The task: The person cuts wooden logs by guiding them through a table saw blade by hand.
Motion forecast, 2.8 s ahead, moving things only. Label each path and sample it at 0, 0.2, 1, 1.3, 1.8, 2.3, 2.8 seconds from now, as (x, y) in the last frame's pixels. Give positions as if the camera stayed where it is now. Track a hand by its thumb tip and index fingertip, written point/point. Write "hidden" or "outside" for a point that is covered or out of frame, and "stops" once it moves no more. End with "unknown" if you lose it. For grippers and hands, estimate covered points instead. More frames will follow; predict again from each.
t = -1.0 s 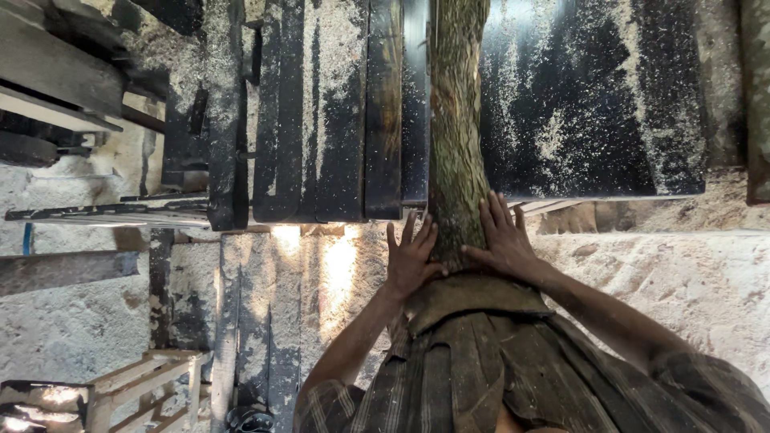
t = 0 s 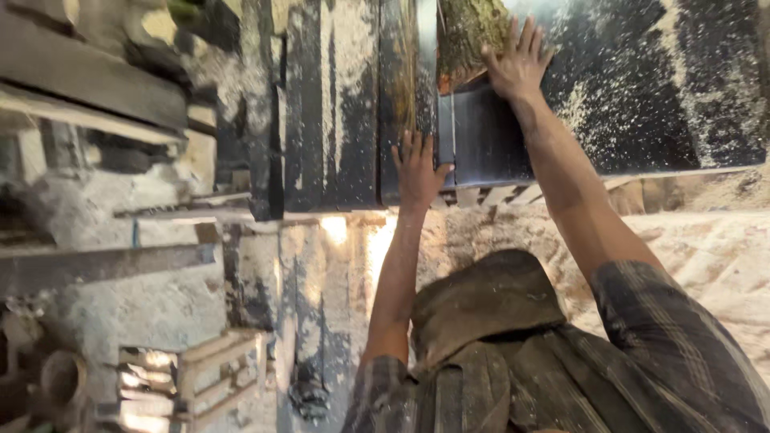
bark-covered wooden log: (472, 38) (469, 19) (541, 143) (502, 282) (433, 318) (426, 223) (428, 143)
left hand: (452, 168)/(427, 138) (456, 172)/(430, 146) (499, 299)/(467, 251) (502, 418)/(487, 367) outside (450, 404)/(436, 349) (447, 296)/(429, 246)
right hand: (486, 53)/(516, 21) (508, 123)/(540, 90) (517, 165)/(574, 106) (473, 331)/(517, 278) (417, 404)/(447, 346) (428, 339)/(457, 276) (477, 284)/(472, 215)

